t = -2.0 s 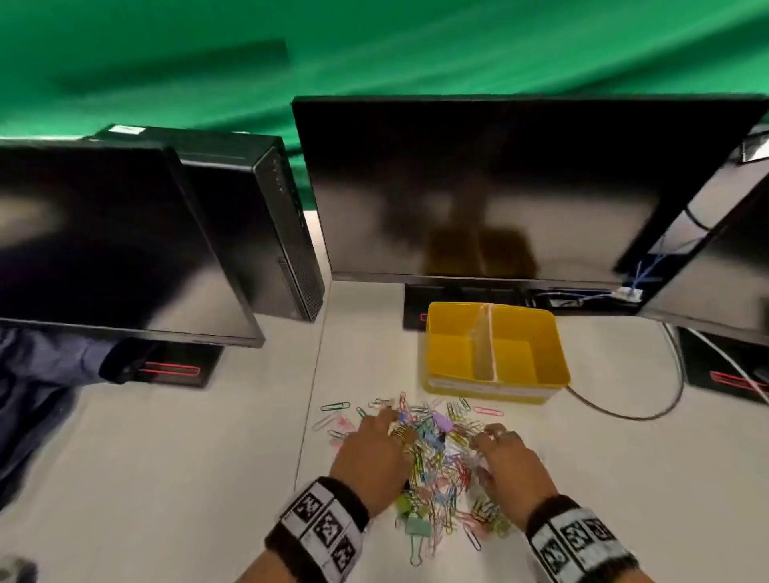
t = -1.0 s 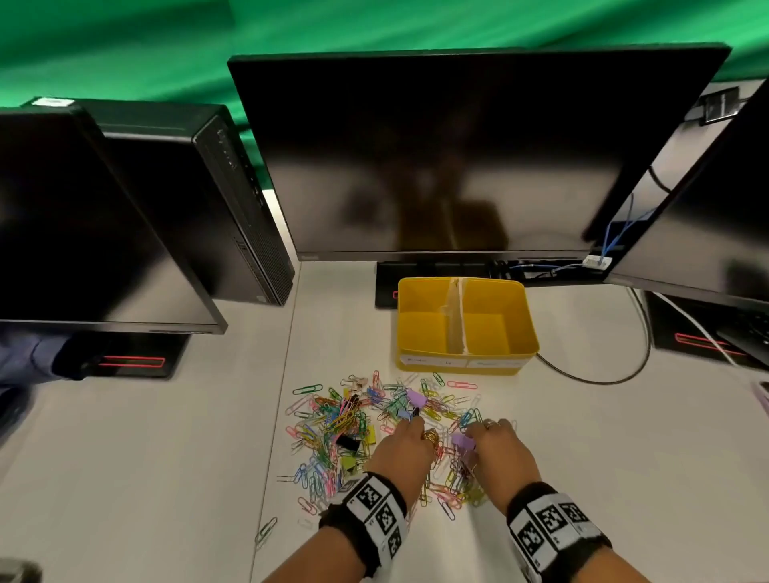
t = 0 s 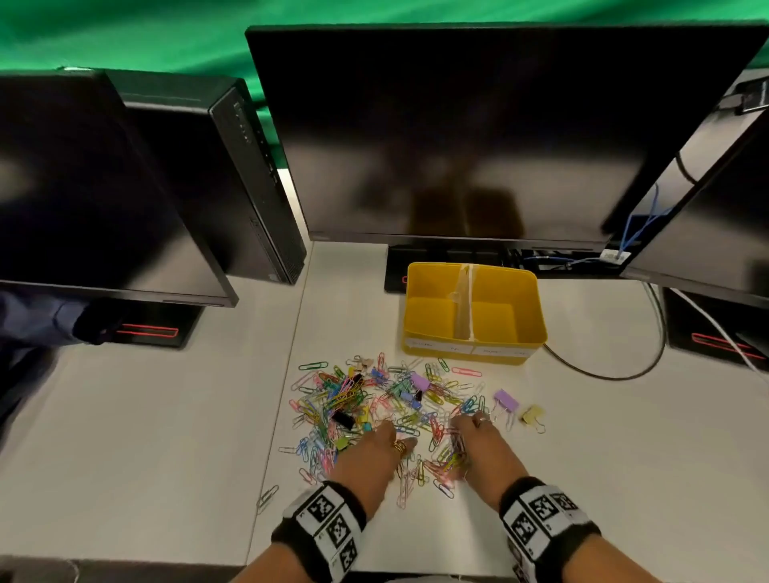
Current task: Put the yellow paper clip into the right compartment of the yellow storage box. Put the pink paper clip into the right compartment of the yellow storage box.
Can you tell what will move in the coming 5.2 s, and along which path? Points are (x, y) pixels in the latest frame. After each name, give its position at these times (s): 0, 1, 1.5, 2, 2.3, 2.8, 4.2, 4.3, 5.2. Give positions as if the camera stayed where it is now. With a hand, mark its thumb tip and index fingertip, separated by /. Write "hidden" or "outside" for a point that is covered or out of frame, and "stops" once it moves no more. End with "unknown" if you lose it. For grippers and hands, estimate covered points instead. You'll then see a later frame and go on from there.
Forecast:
purple binder clip: (419, 382) (419, 381) (402, 375) stops
bunch of colored paper clips: hidden hidden hidden (420, 452) (436, 453) (449, 441) (496, 326) stops
bunch of colored paper clips: hidden hidden hidden hidden hidden hidden (493, 454) (493, 454) (461, 460)
left hand: (387, 464)/(402, 436) (400, 442)/(423, 403) (406, 462)/(394, 455) (382, 444)/(389, 445) (385, 442)/(397, 424) (427, 446)/(435, 427) (455, 417)/(484, 407) (462, 438)/(485, 415) (440, 471)/(441, 429)
right hand: (460, 461)/(450, 421) (475, 422)/(448, 400) (468, 415)/(440, 376) (453, 442)/(426, 414) (446, 495)/(452, 422) (488, 446)/(465, 419) (511, 382)/(501, 379) (525, 417)/(505, 409) (499, 471)/(493, 429)

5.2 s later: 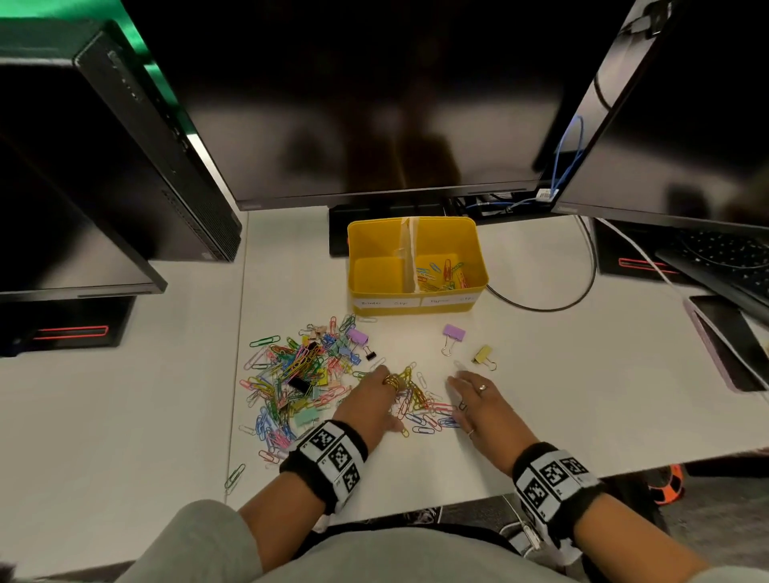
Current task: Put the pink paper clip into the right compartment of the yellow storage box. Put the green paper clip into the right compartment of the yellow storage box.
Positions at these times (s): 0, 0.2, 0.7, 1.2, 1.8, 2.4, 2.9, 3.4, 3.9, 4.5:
purple binder clip: (453, 333) (453, 333) (453, 333) (453, 333) (453, 333) (453, 333) (453, 333) (423, 326) stops
bunch of colored paper clips: (421, 406) (425, 411) (416, 403) (414, 389) (461, 272) (439, 270) hidden hidden hidden hidden
left hand: (402, 420)/(400, 381) (406, 444)/(419, 364) (394, 406)/(398, 366) (382, 376)/(393, 369) (459, 254)/(454, 243) (365, 375)/(372, 368) (400, 369)/(420, 356) (381, 357)/(413, 322) (372, 410)/(375, 393) (366, 406)/(353, 386)
right hand: (456, 409)/(448, 373) (443, 425)/(451, 374) (412, 429)/(420, 371) (453, 391)/(432, 376) (484, 283)/(482, 289) (464, 357)/(453, 349) (476, 387)/(464, 359) (466, 356)/(455, 325) (449, 419)/(456, 369) (393, 395)/(373, 366)

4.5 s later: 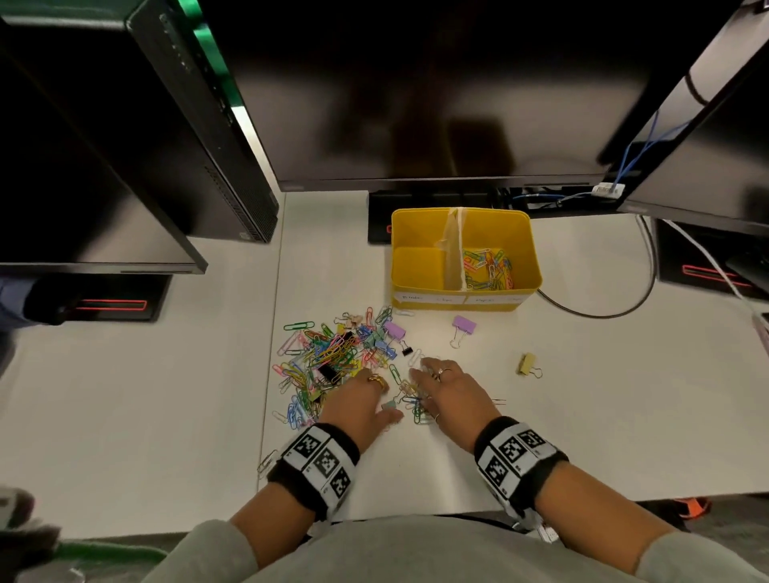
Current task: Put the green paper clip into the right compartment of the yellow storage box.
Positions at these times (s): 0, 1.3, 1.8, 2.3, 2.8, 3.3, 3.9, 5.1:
bunch of colored paper clips: hidden (454, 381) (454, 381) (454, 381) (440, 400) (428, 403) (420, 393) (488, 268)
large mint green binder clip: hidden (330, 413) (327, 402) (334, 393) (334, 393) (334, 393) (334, 393) hidden
left hand: (403, 404)/(388, 381) (296, 328)/(303, 316) (326, 400)/(318, 379) (299, 458)/(292, 437) (337, 441)/(341, 437) (420, 395)/(412, 352) (407, 409)/(395, 386) (400, 348)/(416, 346)
right hand: (430, 395)/(410, 363) (391, 396)/(370, 382) (408, 466)/(386, 445) (391, 451)/(365, 425) (468, 433)/(468, 389) (419, 452)/(438, 355) (439, 394)/(423, 374) (494, 317)/(484, 307)

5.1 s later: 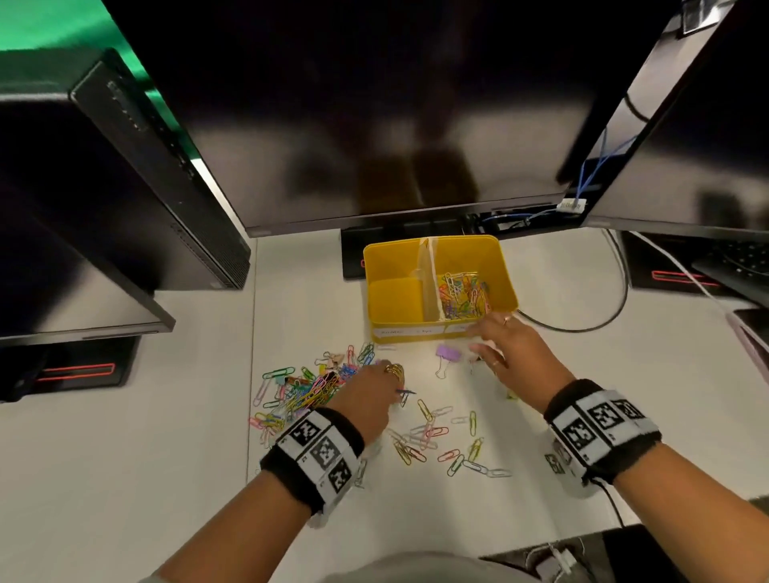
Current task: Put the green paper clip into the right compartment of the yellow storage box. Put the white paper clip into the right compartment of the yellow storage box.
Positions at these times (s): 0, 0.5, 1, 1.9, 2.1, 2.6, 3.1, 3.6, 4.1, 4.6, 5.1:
bunch of colored paper clips: hidden hidden hidden hidden (410, 406) (361, 435) (339, 475) (351, 467) (325, 477) (298, 487) (318, 469)
left hand: (384, 387)/(400, 383) (492, 296)/(482, 286) (418, 397)/(429, 383) (412, 390)/(426, 379) (424, 390)/(438, 382) (367, 397)/(376, 416) (348, 443)/(359, 453) (346, 422)/(364, 447) (323, 428)/(324, 456) (308, 445)/(312, 472) (317, 437)/(334, 451)
right hand: (475, 345)/(464, 335) (481, 459)/(459, 407) (472, 428)/(461, 424) (454, 386)/(447, 383) (424, 401)/(405, 386) (504, 458)/(500, 441) (437, 455)/(430, 422) (389, 416)/(380, 416) (442, 432)/(442, 403) (344, 487)/(367, 428) (390, 443)/(384, 425)

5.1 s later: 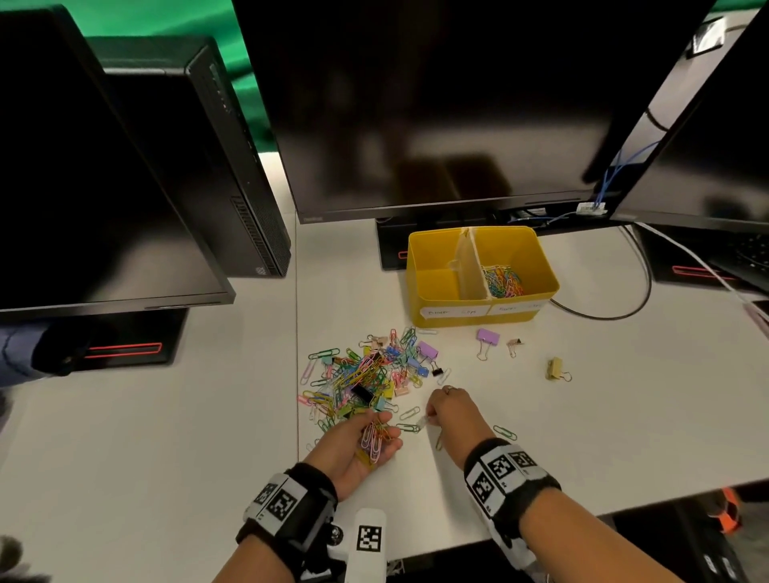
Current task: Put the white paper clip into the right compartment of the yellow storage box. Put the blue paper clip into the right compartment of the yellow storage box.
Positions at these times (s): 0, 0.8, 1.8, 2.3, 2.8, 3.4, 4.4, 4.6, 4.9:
purple binder clip: (427, 351) (427, 351) (427, 351) (427, 351) (427, 350) (428, 349) (501, 345) (515, 344) (515, 344)
bunch of colored paper clips: (371, 442) (379, 436) hidden hidden (523, 283) (509, 277) hidden hidden hidden
small black binder clip: (437, 371) (437, 371) (437, 371) (437, 371) (437, 371) (437, 371) (437, 371) (435, 371) (451, 361)
small mint green binder clip: hidden hidden hidden hidden hidden hidden hidden (385, 347) (355, 317)
left hand: (371, 410)/(391, 421) (392, 401)/(394, 416) (408, 420)/(398, 419) (444, 375)/(437, 381) (546, 221)/(514, 250) (400, 357)/(399, 350) (395, 365)/(400, 356) (376, 339)/(385, 329) (356, 317)/(351, 308)
right hand: (436, 423)/(428, 406) (513, 422)/(513, 411) (461, 412)/(437, 403) (517, 405)/(493, 391) (568, 274)/(559, 274) (440, 341)/(438, 347) (463, 360)/(469, 343) (424, 372)/(430, 364) (429, 373)/(416, 371)

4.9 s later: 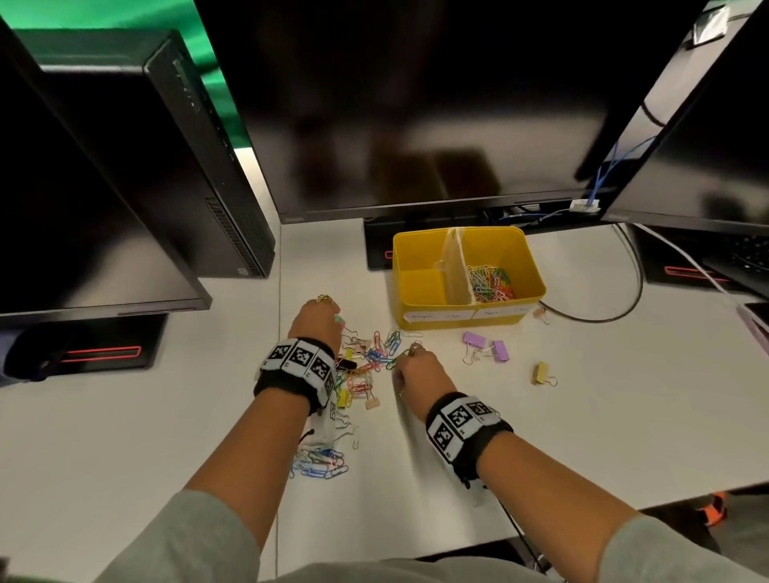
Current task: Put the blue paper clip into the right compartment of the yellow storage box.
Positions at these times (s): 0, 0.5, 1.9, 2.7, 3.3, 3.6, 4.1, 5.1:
small black binder clip: (434, 366) (460, 349) (471, 355) stops
blue binder clip: hidden hidden (374, 355) (368, 343) (364, 334) (357, 325) stops
large green paper clip: (411, 361) (411, 361) (411, 361) (411, 361) (411, 361) (411, 361) (411, 361) (397, 403)
left hand: (338, 320)/(334, 310) (373, 389)/(391, 360) (379, 388)/(396, 363) (365, 361)/(366, 350) (362, 330)/(363, 309) (374, 395)/(372, 387) (349, 403)/(350, 409) (414, 440)/(398, 398)
right hand: (412, 378)/(399, 375) (462, 350)/(450, 347) (456, 416)/(429, 406) (396, 353)/(375, 329) (402, 391)/(374, 359) (427, 395)/(411, 387) (389, 387)/(351, 381) (433, 441)/(419, 372)

